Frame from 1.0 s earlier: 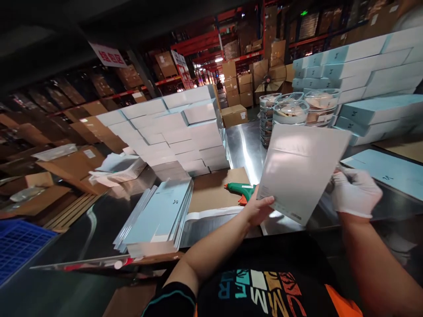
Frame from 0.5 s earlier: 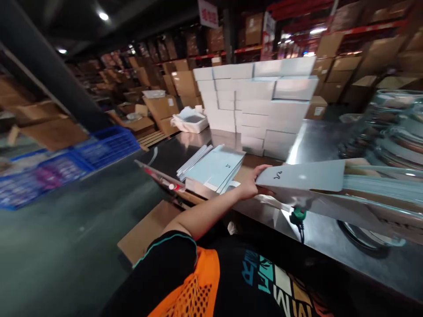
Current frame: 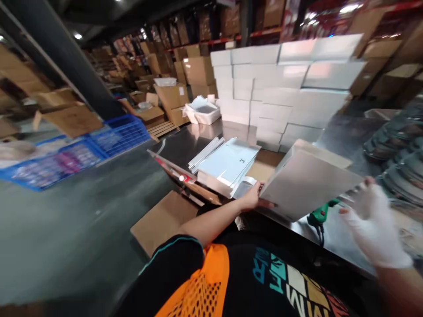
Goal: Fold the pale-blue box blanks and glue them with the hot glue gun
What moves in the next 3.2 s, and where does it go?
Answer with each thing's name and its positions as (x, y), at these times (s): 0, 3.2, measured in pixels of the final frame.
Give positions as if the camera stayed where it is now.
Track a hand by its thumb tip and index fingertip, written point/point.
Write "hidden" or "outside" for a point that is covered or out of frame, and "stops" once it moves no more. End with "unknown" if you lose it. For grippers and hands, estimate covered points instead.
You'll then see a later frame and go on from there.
pale-blue cardboard box: (308, 183) (300, 195)
left hand: (281, 204)/(273, 181) (287, 189)/(280, 179)
right hand: (344, 198)/(367, 173) (312, 179)/(308, 174)

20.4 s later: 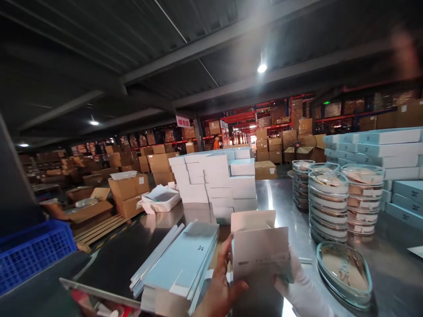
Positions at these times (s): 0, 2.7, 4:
pale-blue cardboard box: (260, 257) (256, 284) (241, 242)
oval glass dish with paper insert: (344, 272) (344, 272) (337, 263)
left hand: (243, 285)/(229, 237) (240, 264)/(237, 250) (223, 236)/(207, 206)

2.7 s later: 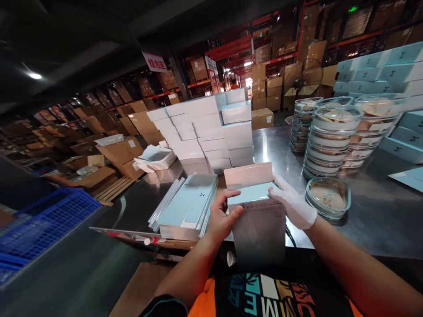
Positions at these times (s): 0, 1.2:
pale-blue cardboard box: (256, 217) (241, 187)
left hand: (241, 206)/(238, 194) (222, 184)/(200, 157)
right hand: (269, 182)/(260, 174) (304, 201)/(307, 190)

